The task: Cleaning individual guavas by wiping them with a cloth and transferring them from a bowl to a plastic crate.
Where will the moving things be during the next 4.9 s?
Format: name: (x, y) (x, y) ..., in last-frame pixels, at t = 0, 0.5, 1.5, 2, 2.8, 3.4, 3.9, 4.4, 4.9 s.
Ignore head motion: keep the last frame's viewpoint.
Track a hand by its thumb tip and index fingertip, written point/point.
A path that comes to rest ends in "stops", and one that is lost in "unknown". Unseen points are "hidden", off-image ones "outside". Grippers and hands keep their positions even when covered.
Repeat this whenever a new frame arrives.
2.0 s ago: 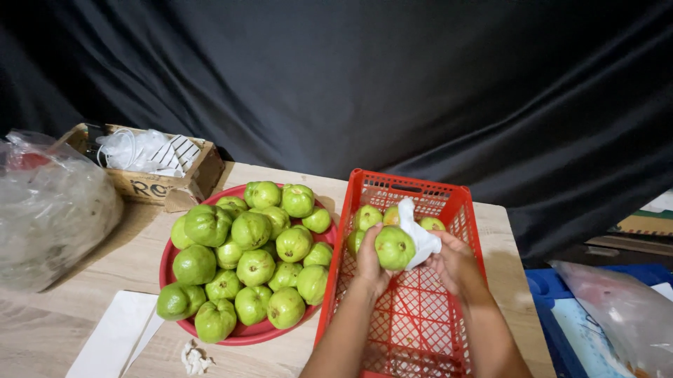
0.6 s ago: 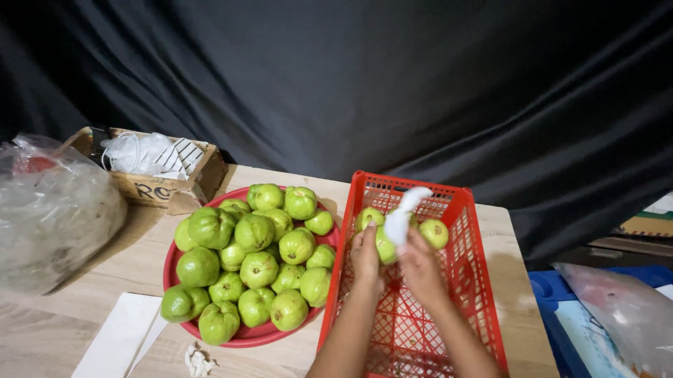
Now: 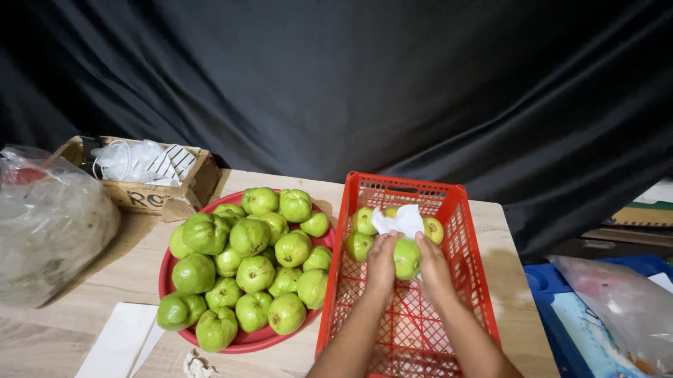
round green guava: (405, 258) (393, 252) (385, 248) (400, 249) (404, 250) (405, 251) (407, 259) (409, 267) (413, 258)
white cloth: (401, 223) (396, 219) (411, 231) (418, 229) (417, 224) (414, 249) (392, 241) (416, 276) (426, 262)
left hand: (396, 232)/(401, 232) (379, 234)/(386, 237) (365, 232)/(377, 238) (390, 223)/(395, 233) (396, 231)/(396, 238) (394, 232)/(398, 235) (374, 233)/(381, 232) (407, 246)/(416, 248) (415, 246)/(411, 236)
right hand: (414, 235)/(403, 234) (397, 240)/(394, 232) (400, 251)/(399, 236) (418, 239)/(411, 233) (409, 248)/(407, 230) (409, 239)/(415, 233) (392, 251)/(381, 235) (418, 246)/(413, 250) (434, 245)/(424, 244)

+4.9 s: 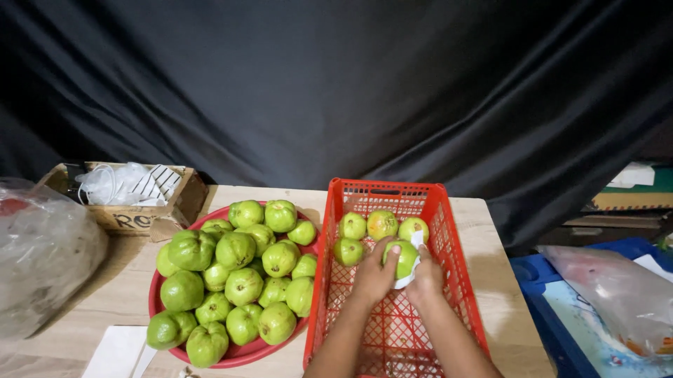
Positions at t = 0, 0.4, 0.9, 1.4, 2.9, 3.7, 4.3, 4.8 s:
white cloth: (413, 262) (385, 242) (412, 286) (418, 266) (413, 276) (404, 247) (395, 257) (411, 281)
left hand: (398, 247)/(395, 238) (385, 243)/(388, 237) (401, 261)/(399, 243) (417, 267)/(401, 242) (406, 259)/(396, 234) (392, 235)/(387, 233) (377, 235)/(377, 239) (403, 255)/(397, 246)
right hand: (420, 246)/(410, 245) (391, 250)/(385, 237) (412, 243)/(406, 247) (419, 242)/(411, 246) (425, 242)/(409, 240) (403, 243)/(396, 233) (394, 251)/(388, 235) (400, 242)/(392, 246)

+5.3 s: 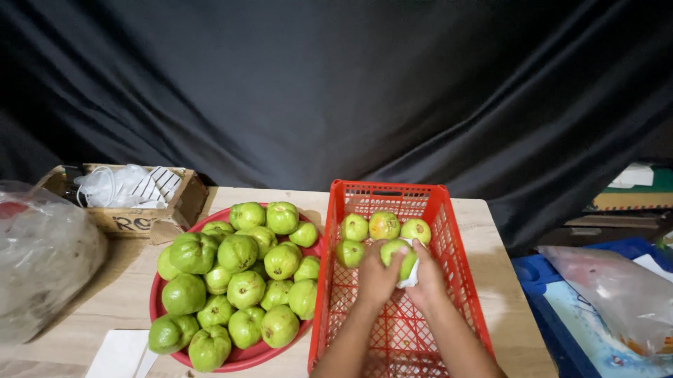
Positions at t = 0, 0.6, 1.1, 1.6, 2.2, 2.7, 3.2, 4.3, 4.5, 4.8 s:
round green guava: (397, 259) (411, 265) (381, 250) (383, 248) (382, 253) (381, 257) (381, 257) (381, 257) hidden hidden
white cloth: (411, 272) (429, 281) (402, 278) (428, 263) (425, 258) (425, 257) (414, 258) (414, 258) (422, 254) (419, 249)
large green guava: (238, 253) (238, 253) (238, 253) (238, 253) (238, 253) (238, 253) (237, 248) (344, 208) (391, 236) (390, 252)
left hand: (405, 250)/(391, 243) (425, 272)/(404, 244) (403, 251)/(368, 230) (399, 261)/(376, 229) (388, 272)/(375, 232) (373, 237)/(355, 206) (256, 265)/(225, 232) (356, 219)/(323, 198) (394, 236)/(376, 222) (383, 237)/(383, 231)
right hand: (413, 239)/(402, 240) (412, 243)/(396, 242) (402, 249)/(390, 248) (451, 244)/(439, 241) (444, 241)/(428, 238) (438, 237)/(427, 239) (429, 236)/(414, 235) (414, 241)/(412, 238) (428, 242)/(427, 232) (425, 238)/(419, 227)

